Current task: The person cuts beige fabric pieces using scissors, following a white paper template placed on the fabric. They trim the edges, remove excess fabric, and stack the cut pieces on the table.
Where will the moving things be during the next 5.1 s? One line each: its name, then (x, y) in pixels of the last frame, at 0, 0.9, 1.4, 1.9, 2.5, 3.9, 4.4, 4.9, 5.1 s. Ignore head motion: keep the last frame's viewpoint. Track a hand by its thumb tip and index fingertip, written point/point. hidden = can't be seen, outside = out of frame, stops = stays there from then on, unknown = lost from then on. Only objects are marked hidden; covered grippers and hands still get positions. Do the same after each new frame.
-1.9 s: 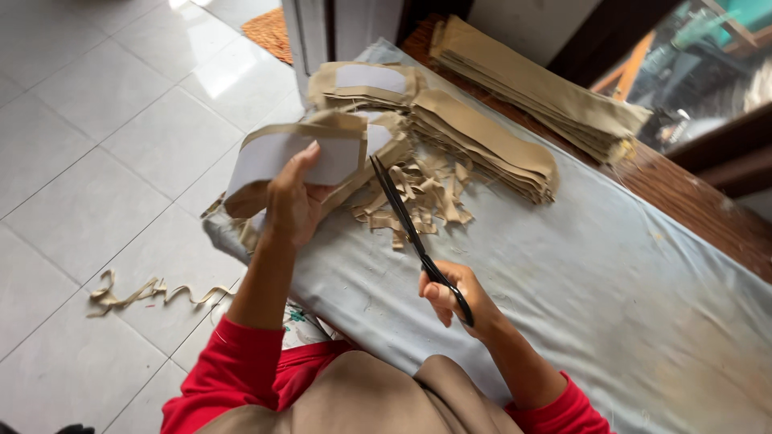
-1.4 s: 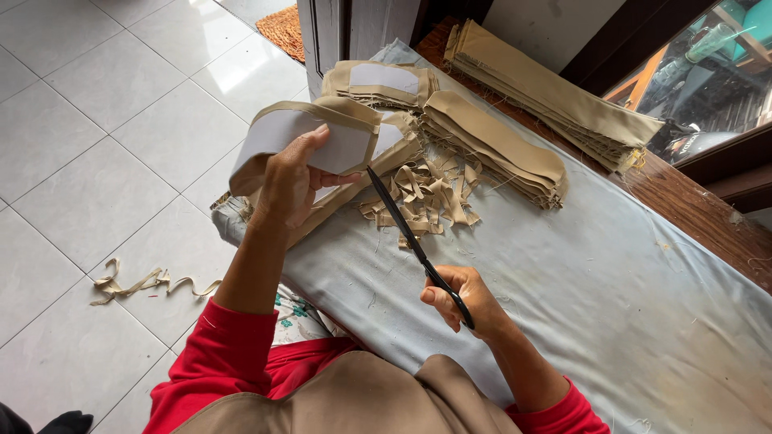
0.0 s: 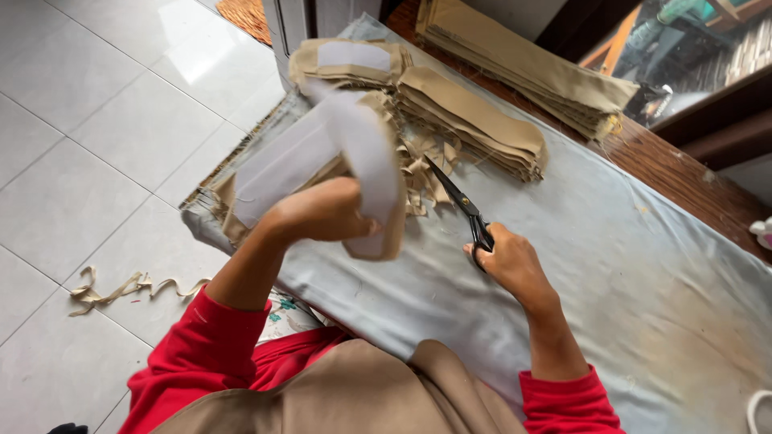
black tailor's scissors: (467, 207) (517, 172) stops
beige fabric piece with white template: (368, 169) (377, 144) (371, 177) (398, 216) (385, 240) (408, 215) (409, 219) (406, 222) (402, 223)
left hand: (372, 229)/(366, 208) (307, 144)/(304, 137) (347, 144)/(338, 151) (391, 169)/(386, 174) (379, 180)/(375, 188) (391, 162)/(381, 157) (383, 163)/(380, 149) (383, 160)/(375, 159) (370, 167)/(385, 158)
right hand: (468, 249)/(484, 238) (417, 178)/(411, 172) (400, 203)/(395, 203) (410, 166)/(402, 153) (398, 190)/(391, 183) (401, 165)/(404, 156) (399, 172)/(400, 169) (401, 152)/(397, 158) (401, 158)/(399, 163)

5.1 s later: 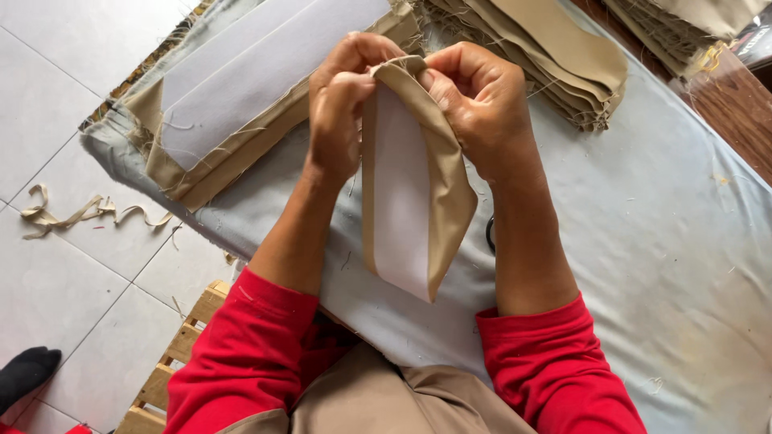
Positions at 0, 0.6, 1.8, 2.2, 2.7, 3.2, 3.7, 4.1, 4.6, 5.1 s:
beige fabric piece with white template: (413, 181) (430, 178) (356, 89) (394, 29) (279, 82) (304, 133) (441, 120) (359, 162) (407, 167) (409, 164)
left hand: (370, 84)/(396, 69) (395, 56)/(389, 81) (200, 9)/(209, 8) (347, 62)/outside (441, 126)/(435, 100) (376, 104)/(385, 68) (321, 33)/(296, 12) (336, 56)/(297, 22) (363, 71)/(366, 45) (379, 90)/(386, 53)
right hand: (420, 73)/(417, 81) (407, 83)/(430, 91) (445, 125)/(452, 120) (460, 91)/(461, 84) (447, 74)/(448, 66) (418, 76)/(433, 64) (436, 55)/(423, 50) (382, 130)/(377, 123) (397, 81)/(394, 72) (391, 87)/(401, 68)

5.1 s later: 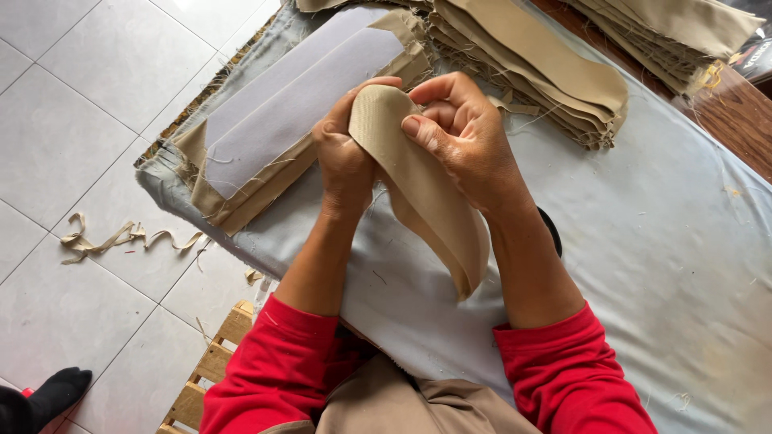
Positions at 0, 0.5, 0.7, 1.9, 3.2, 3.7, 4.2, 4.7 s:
black tailor's scissors: (549, 229) (549, 229) (549, 229) (549, 229) (549, 229) (549, 229) (565, 225) (577, 227)
beige fabric piece with white template: (425, 187) (440, 188) (439, 157) (453, 71) (554, 32) (542, 51) stops
beige fabric piece with white template: (299, 111) (299, 111) (299, 111) (299, 111) (299, 111) (299, 111) (319, 128) (339, 109)
stack of long beige pieces with white templates: (299, 123) (299, 123) (299, 123) (299, 123) (299, 123) (299, 123) (325, 142) (333, 128)
bunch of beige fabric scraps: (404, 162) (404, 162) (404, 162) (404, 162) (404, 162) (404, 162) (404, 162) (428, 129)
left hand: (396, 121)/(402, 90) (366, 141)/(413, 92) (386, 94)/(388, 84) (322, 66)/(327, 48) outside (422, 42)/outside (363, 151)/(312, 60) (362, 148)/(304, 61)
right hand: (407, 119)/(416, 102) (418, 116)/(418, 116) (406, 89)/(400, 93) (587, 47)/(579, 38) (642, 97)/(647, 88) (531, 127)/(541, 124) (555, 194)/(571, 174) (395, 141)/(433, 92)

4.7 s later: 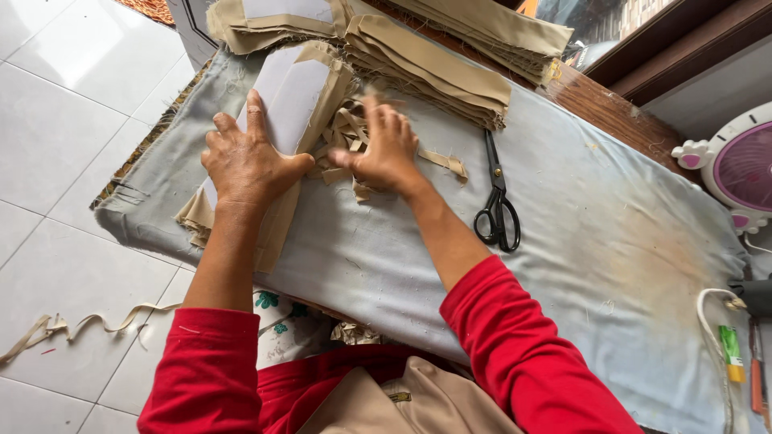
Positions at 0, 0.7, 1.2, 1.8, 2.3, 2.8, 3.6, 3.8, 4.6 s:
beige fabric piece with white template: (275, 139) (275, 139) (275, 139) (275, 139) (275, 139) (275, 139) (325, 149) (310, 160) (311, 159)
bunch of beige fabric scraps: (362, 145) (351, 145) (322, 137) (503, 141) (568, 359) hidden hidden hidden hidden
left hand: (314, 158)/(248, 93) (313, 155)/(254, 93) (320, 157)/(258, 92) (310, 159)/(277, 100) (316, 160)/(304, 122) (312, 154)/(295, 105) (352, 156)/(362, 129) (422, 197)/(414, 183) (421, 141)/(407, 137)
right hand: (340, 148)/(361, 106) (315, 204)/(352, 139) (323, 153)/(329, 119) (525, 112)/(514, 125) (590, 398)/(579, 396) outside/(523, 433) (429, 142)/(428, 136) (432, 147)/(432, 135) (443, 158)/(439, 159)

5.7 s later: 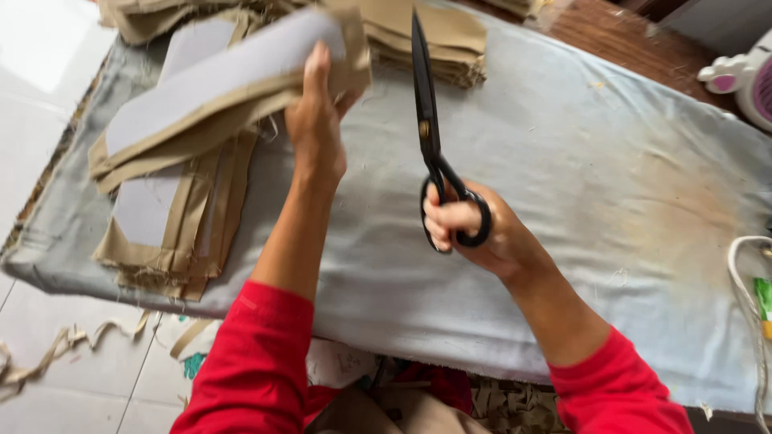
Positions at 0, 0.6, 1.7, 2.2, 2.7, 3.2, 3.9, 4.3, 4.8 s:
black tailor's scissors: (431, 147) (390, 174) (367, 145) (366, 149) (372, 150) (373, 141) (374, 142) (374, 143) (379, 136)
beige fabric piece with white template: (229, 96) (216, 79) (210, 85) (211, 85) (205, 81) (215, 92) (216, 94) (218, 96) (226, 94)
left hand: (323, 59)/(324, 51) (294, 48)/(270, 39) (290, 46)/(266, 38) (290, 48)/(266, 39) (290, 35)/(269, 25) (309, 48)/(288, 38) (313, 55)/(293, 45) (318, 57)/(303, 48) (327, 59)/(313, 46)
right hand: (442, 223)/(430, 206) (394, 235)/(384, 213) (372, 196)/(366, 190) (366, 194)/(366, 194) (366, 190)/(378, 200) (370, 179)/(380, 193) (371, 180)/(388, 198) (371, 179)/(388, 197) (377, 173)/(392, 194)

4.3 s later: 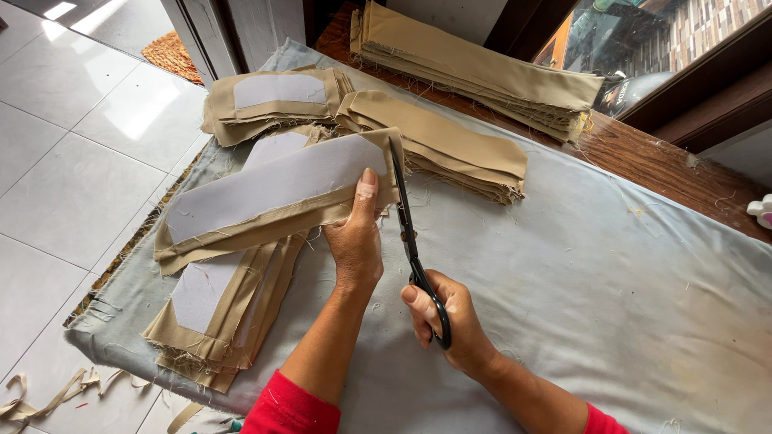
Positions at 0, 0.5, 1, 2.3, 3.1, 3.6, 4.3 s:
black tailor's scissors: (410, 246) (416, 242) (411, 244) (413, 244) (431, 248) (433, 246) (482, 192)
beige fabric piece with white template: (277, 195) (284, 196) (272, 182) (271, 187) (236, 175) (243, 176) (384, 280)
left hand: (371, 176)/(358, 165) (378, 180)/(367, 164) (351, 175)/(346, 163) (348, 182)/(348, 181) (322, 177)/(320, 175) (323, 179)/(322, 167) (362, 301)/(379, 275)
right hand: (404, 288)/(418, 306) (410, 285)/(423, 304) (410, 296)/(421, 306) (411, 293)/(425, 305) (442, 298)/(454, 298) (446, 296)/(460, 297) (474, 240)/(466, 237)

